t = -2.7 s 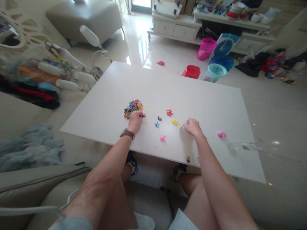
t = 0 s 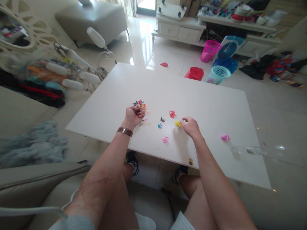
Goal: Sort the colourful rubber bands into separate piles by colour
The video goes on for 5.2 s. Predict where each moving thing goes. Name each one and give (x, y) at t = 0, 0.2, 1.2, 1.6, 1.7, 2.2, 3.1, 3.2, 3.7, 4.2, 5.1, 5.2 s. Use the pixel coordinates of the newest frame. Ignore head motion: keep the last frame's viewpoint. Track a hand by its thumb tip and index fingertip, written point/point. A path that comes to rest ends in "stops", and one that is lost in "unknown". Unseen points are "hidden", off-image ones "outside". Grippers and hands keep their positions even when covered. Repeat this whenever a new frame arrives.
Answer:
handful of mixed rubber bands: (138, 111) (146, 114) (151, 115) hidden hidden hidden (159, 121) (159, 122) (161, 123) (162, 123) (162, 123) (159, 122)
red rubber band: hidden hidden hidden hidden hidden hidden hidden hidden hidden (166, 121) (171, 117) (177, 115)
left hand: (139, 109)/(137, 107) (145, 107)/(148, 106) (154, 109)/(151, 112) (147, 112)/(146, 118) (149, 118)/(149, 124) (148, 115)/(150, 114) (159, 114)/(167, 112) (160, 114)/(167, 113) (161, 114)/(170, 114) (162, 116)/(170, 115) (165, 120)/(169, 116) (161, 118)/(165, 114)
right hand: (181, 121)/(181, 119) (177, 118)/(174, 117) (171, 118)/(167, 118) (173, 119)/(170, 119) (173, 120)/(170, 120) (173, 121)/(170, 121) (161, 125)/(159, 125) (162, 123)/(161, 125) (164, 124)/(164, 125) (165, 123)/(166, 124) (171, 117)/(171, 118) (177, 115)/(177, 116)

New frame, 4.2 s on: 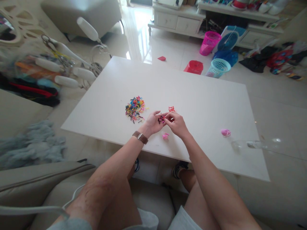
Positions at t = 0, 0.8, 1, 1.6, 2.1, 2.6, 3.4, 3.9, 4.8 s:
handful of mixed rubber bands: (162, 119) (161, 120) (158, 118) (150, 114) (157, 116) (159, 117) (161, 120) (160, 119) (158, 119)
few pink rubber bands: hidden hidden hidden hidden hidden hidden hidden (166, 116) (171, 112)
red rubber band: (165, 118) (170, 113) (177, 111) (174, 110) hidden hidden hidden hidden hidden
left hand: (161, 112)/(169, 111) (165, 116)/(168, 112) (160, 114)/(165, 110) (152, 110)/(155, 106) (154, 108)/(164, 107) (161, 115)/(168, 110) (164, 115)/(163, 115) (164, 116)/(165, 114) (163, 114)/(164, 112)
right hand: (164, 119)/(165, 121) (170, 112)/(170, 114) (176, 110)/(176, 112) (176, 109)/(174, 111) (163, 114)/(161, 112) (168, 114)/(168, 116) (168, 118)/(166, 119) (169, 115)/(167, 118) (173, 112)/(172, 115)

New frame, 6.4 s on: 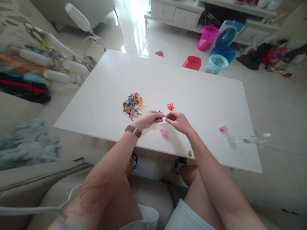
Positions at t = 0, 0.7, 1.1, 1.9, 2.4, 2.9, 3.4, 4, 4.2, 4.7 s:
handful of mixed rubber bands: hidden hidden hidden (148, 111) (154, 114) (157, 116) (143, 111) (145, 111) stops
bunch of blue rubber bands: (158, 120) (158, 120) (158, 120) (158, 120) (158, 120) (158, 120) (158, 120) (158, 119) (158, 118) (153, 124)
black rubber band: (165, 116) (171, 115) (172, 115) (160, 112) hidden hidden hidden hidden hidden hidden
left hand: (165, 116)/(164, 116) (167, 120)/(164, 122) (166, 130)/(162, 133) (148, 105)/(153, 102) (154, 105)/(163, 106) (159, 109)/(166, 111) (144, 105)/(147, 101) (146, 105)/(148, 100) (146, 106)/(149, 101) (146, 104)/(151, 101)
right hand: (165, 120)/(165, 120) (170, 114)/(172, 115) (172, 114)/(172, 116) (160, 113)/(159, 112) (160, 114)/(157, 108) (164, 114)/(163, 115) (163, 111)/(162, 112) (158, 121)/(159, 119) (160, 120)/(158, 119) (155, 125)/(154, 123)

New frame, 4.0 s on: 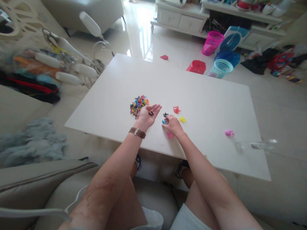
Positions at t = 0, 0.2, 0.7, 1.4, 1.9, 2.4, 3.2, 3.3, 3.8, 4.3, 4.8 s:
handful of mixed rubber bands: (151, 114) (151, 114) (153, 114) (160, 115) (159, 115) (158, 115) (162, 117) (164, 120) (162, 120) (160, 118) hidden
bunch of blue rubber bands: (164, 121) (164, 121) (159, 126) stops
left hand: (152, 108)/(155, 103) (153, 108)/(155, 103) (153, 107)/(157, 103) (161, 108)/(169, 105) (163, 111)/(168, 107) (158, 108)/(164, 105) (162, 109)/(171, 109) (164, 110)/(173, 112) (166, 116)/(172, 114) (161, 112)/(165, 112) (161, 110)/(169, 110)
right hand: (164, 124)/(164, 121) (165, 122)/(164, 122) (161, 127)/(160, 126) (160, 118)/(160, 114) (164, 113)/(163, 113) (173, 117)/(174, 118) (172, 117)/(171, 117) (171, 118)/(168, 117) (179, 112)/(178, 113) (180, 109)/(179, 110) (164, 116)/(163, 115)

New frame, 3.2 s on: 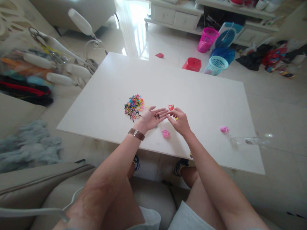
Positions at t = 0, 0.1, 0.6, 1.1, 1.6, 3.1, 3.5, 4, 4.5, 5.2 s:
left hand: (157, 107)/(166, 108) (159, 109)/(168, 110) (161, 115)/(167, 113) (156, 111)/(160, 111) (156, 109)/(164, 108) (164, 111)/(162, 110) (167, 112)/(165, 111) (164, 111)/(163, 114) (155, 109)/(156, 111) (159, 111)/(159, 112)
right hand: (167, 116)/(166, 116) (166, 117)/(163, 115) (174, 110)/(173, 111) (176, 107)/(175, 108) (159, 115)/(158, 114) (164, 112)/(164, 113) (164, 113)/(165, 114) (165, 114)/(164, 115) (169, 113)/(168, 116) (168, 113)/(168, 116)

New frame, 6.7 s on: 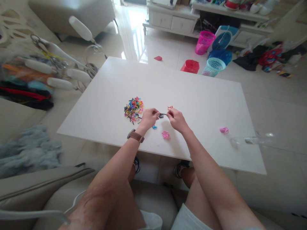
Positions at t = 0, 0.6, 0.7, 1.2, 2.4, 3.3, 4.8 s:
right hand: (168, 114)/(169, 117) (170, 113)/(172, 116) (169, 114)/(170, 116) (170, 113)/(171, 115) (158, 115)/(158, 114) (164, 113)/(166, 115) (170, 108)/(172, 111)

